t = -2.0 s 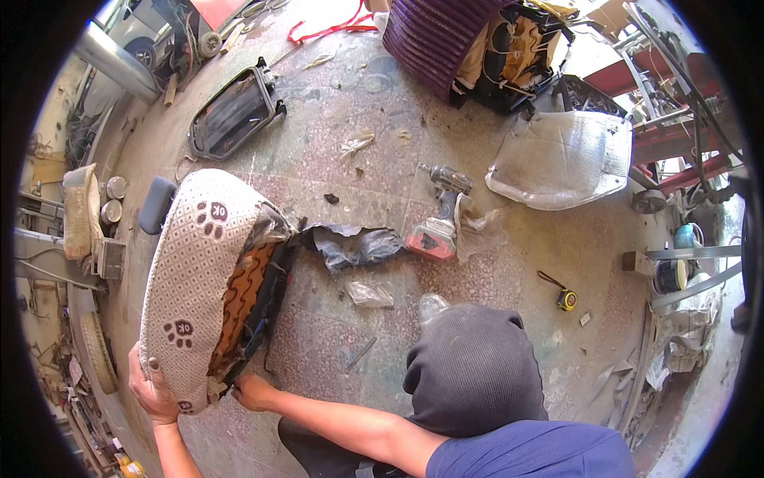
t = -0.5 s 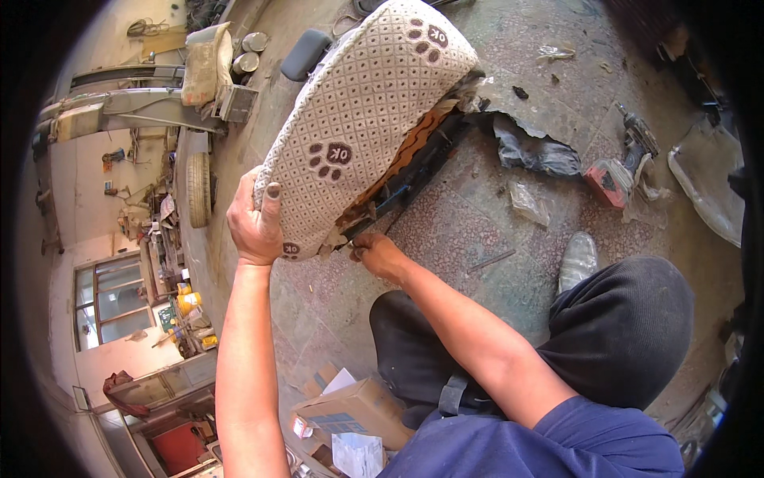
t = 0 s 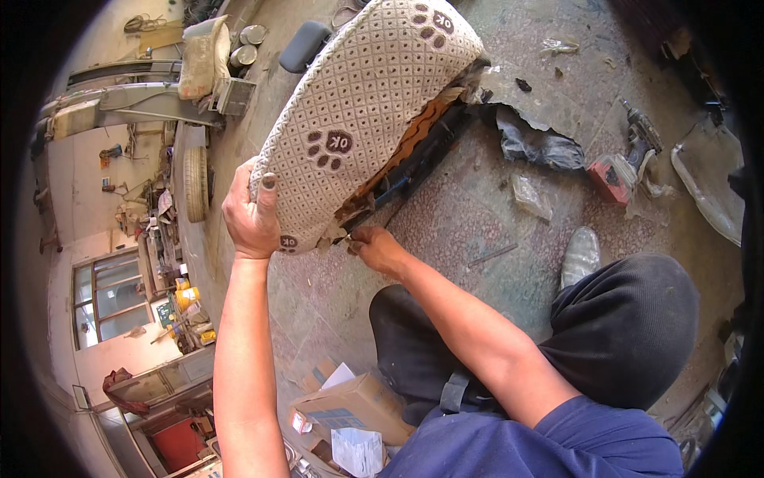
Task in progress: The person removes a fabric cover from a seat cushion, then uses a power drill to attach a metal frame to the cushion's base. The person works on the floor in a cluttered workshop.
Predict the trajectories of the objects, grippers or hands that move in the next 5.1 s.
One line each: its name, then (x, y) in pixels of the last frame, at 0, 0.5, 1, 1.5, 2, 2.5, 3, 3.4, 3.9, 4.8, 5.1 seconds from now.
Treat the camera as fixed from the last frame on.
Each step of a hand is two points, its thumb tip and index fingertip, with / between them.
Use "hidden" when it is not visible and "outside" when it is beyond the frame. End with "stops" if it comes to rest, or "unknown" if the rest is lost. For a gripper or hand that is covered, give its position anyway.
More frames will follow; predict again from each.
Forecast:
car seat with paw-print cover: (364, 124) (363, 125) (365, 127) (367, 125) (361, 133) (366, 128) (360, 132) (352, 139) (349, 139) (335, 141) (340, 138)
black metal seat rail: (382, 206) (375, 213) (387, 212) (389, 222) (376, 229) (376, 226) (373, 226) (373, 229) (375, 220) (348, 225) (353, 220)
left hand: (273, 176)/(266, 160) (274, 173)/(265, 157) (341, 253)/(349, 223) (323, 254)/(323, 243) (321, 242)/(314, 254) (316, 240)/(316, 247) (318, 250)/(324, 231) (319, 251)/(325, 238) (319, 263)/(310, 261) (312, 250)/(310, 252) (321, 254)/(312, 252)
right hand: (349, 245)/(349, 244) (351, 246)/(354, 241) (372, 245)/(377, 232) (384, 247)/(398, 223) (365, 255)/(371, 218) (366, 251)/(365, 214) (374, 240)/(363, 218) (373, 243)/(362, 220) (374, 237)/(364, 217) (340, 239)/(340, 219) (340, 233)/(339, 221)

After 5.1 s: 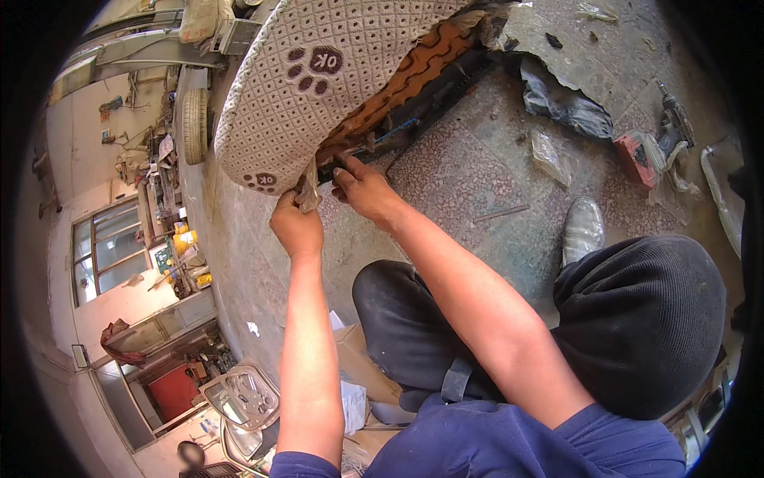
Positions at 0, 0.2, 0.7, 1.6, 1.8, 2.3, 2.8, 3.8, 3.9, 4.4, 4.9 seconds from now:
car seat with paw-print cover: (340, 72) (332, 75) (353, 76) (362, 69) (362, 68) (342, 80) (323, 81) stops
black metal seat rail: (349, 160) (345, 164) (352, 168) (378, 163) (377, 174) (356, 173) (355, 167) stops
left hand: (312, 196)/(302, 193) (309, 197)/(301, 194) (333, 195)/(320, 188) (375, 195)/(367, 173) (383, 202)/(381, 179) (351, 191)/(343, 169) (338, 184)/(322, 160) (333, 188)/(322, 164) (332, 187)/(323, 163) (327, 193)/(320, 172) (326, 192)/(313, 174)
right hand: (333, 174)/(334, 161) (334, 176)/(344, 169) (353, 182)/(361, 171) (509, 135)/(516, 124) (517, 138)/(525, 133) (395, 154)/(398, 158) (350, 182)/(351, 177) (339, 180)/(346, 175) (338, 180)/(345, 175) (336, 186)/(336, 182) (338, 178)/(341, 172)

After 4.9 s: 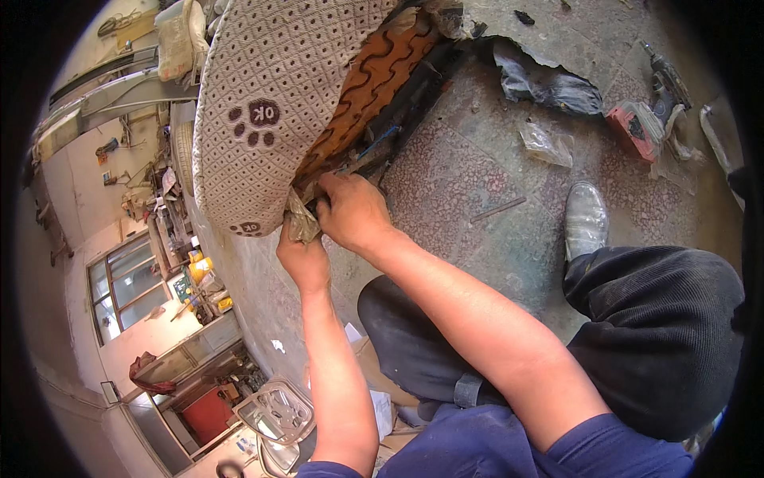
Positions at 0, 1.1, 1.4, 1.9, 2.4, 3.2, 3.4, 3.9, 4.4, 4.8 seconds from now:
car seat with paw-print cover: (292, 105) (290, 113) (305, 100) (322, 93) (333, 85) (303, 114) (301, 113) (303, 113) (297, 114) (297, 116)
black metal seat rail: (340, 182) (346, 199) (327, 220) (315, 230) (335, 210) (322, 197) (321, 199) stops
left hand: (316, 215)/(301, 199) (299, 245)/(306, 225) (321, 235)/(313, 225) (323, 228)/(304, 216) (326, 231)/(320, 207) (310, 214)/(298, 207) stops
right hand: (323, 201)/(326, 193) (298, 248)/(307, 231) (311, 185)/(319, 180) (297, 213)/(296, 179) (325, 175)/(318, 173) (337, 182)/(327, 157) (343, 189)/(335, 171) (330, 199)/(325, 177) (336, 204)/(338, 178) (338, 208)/(338, 188)

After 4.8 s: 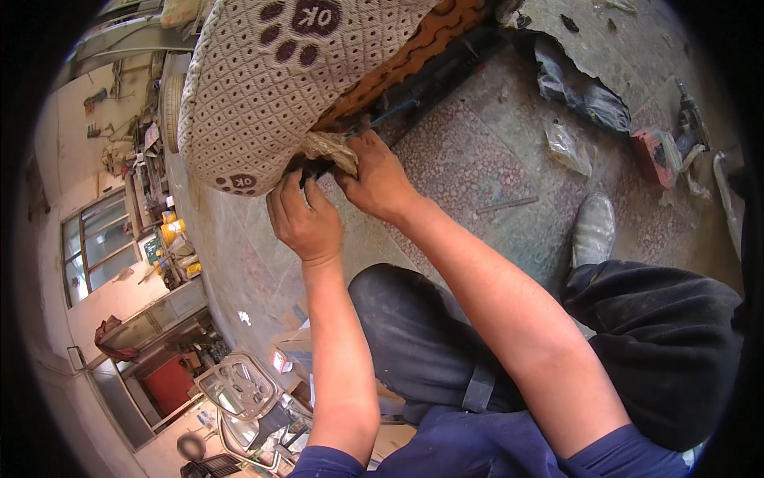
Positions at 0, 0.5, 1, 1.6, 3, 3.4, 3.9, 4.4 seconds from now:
car seat with paw-print cover: (313, 66) (312, 65) (360, 45) (360, 38) (336, 29) (336, 24) (328, 28) (329, 26)
black metal seat rail: (318, 165) (316, 165) (315, 169) (327, 169) (337, 160) stops
left hand: (306, 176)/(297, 171) (308, 175)/(296, 170) (315, 180)/(304, 188) (332, 169)/(321, 172) (337, 161)/(329, 146) (333, 161)/(329, 157) (330, 165)/(317, 157) (341, 164)/(322, 154)
right hand: (341, 177)/(344, 154) (345, 168)/(354, 146) (342, 168)/(353, 169) (335, 163)/(333, 144) (342, 153)/(349, 136) (345, 152)/(349, 138) (353, 148)/(343, 140) (354, 145)/(349, 135)

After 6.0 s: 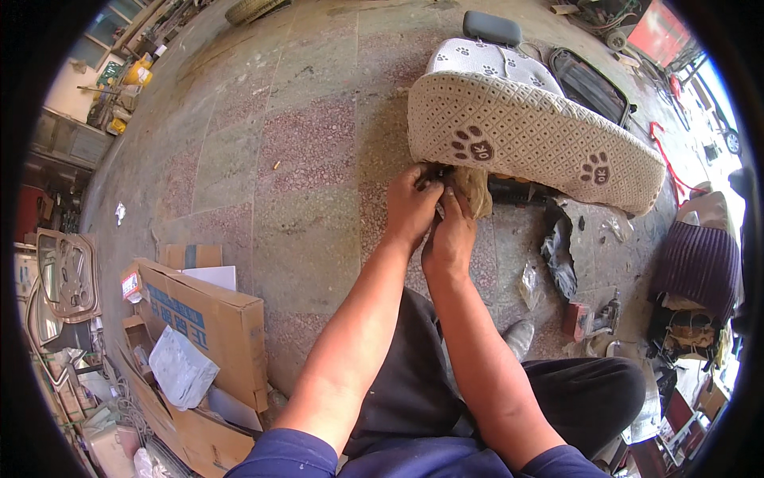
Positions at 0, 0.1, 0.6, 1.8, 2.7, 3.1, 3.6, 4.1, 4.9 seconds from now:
cordless drill with red battery: (594, 319) (594, 319) (594, 319) (594, 319) (595, 300) (539, 286) (497, 281) (471, 254) (459, 237)
left hand: (436, 183)/(440, 167) (435, 182)/(439, 166) (434, 183)/(433, 166) (421, 176)/(418, 160) (424, 182)/(423, 165) (428, 180)/(427, 162) stops
right hand: (450, 191)/(447, 176) (451, 191)/(446, 174) (446, 183)/(441, 171) (543, 241)/(538, 243) (588, 298)/(583, 293) (527, 295)/(527, 273) (479, 288)/(481, 267) (449, 269)/(450, 252) (435, 252)/(441, 237)

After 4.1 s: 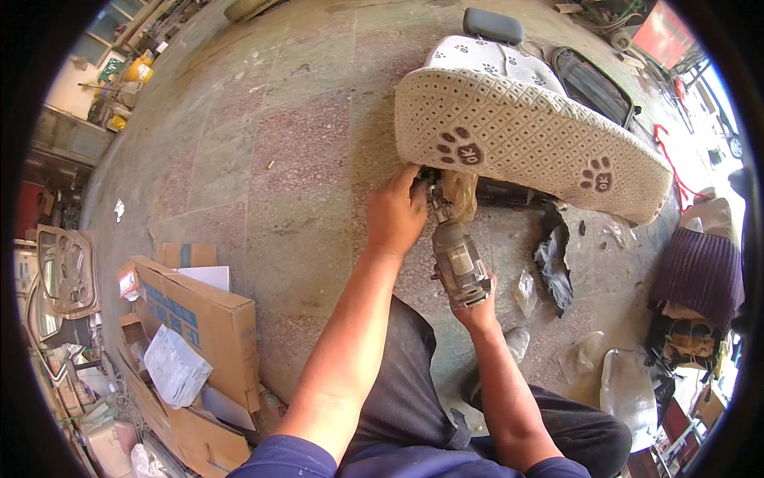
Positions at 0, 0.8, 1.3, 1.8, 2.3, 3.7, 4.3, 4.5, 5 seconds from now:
cordless drill with red battery: (461, 263) (449, 244) (444, 243) (447, 242) (451, 240) (426, 242) (409, 242) (404, 241) (413, 241)
right hand: (440, 276)/(441, 258) (427, 257)/(432, 242) (422, 254)/(430, 234) (421, 247)/(423, 231) (428, 252)/(432, 232) (398, 246)/(403, 225) (396, 246)/(388, 240) (388, 248)/(383, 236) (394, 245)/(391, 229)

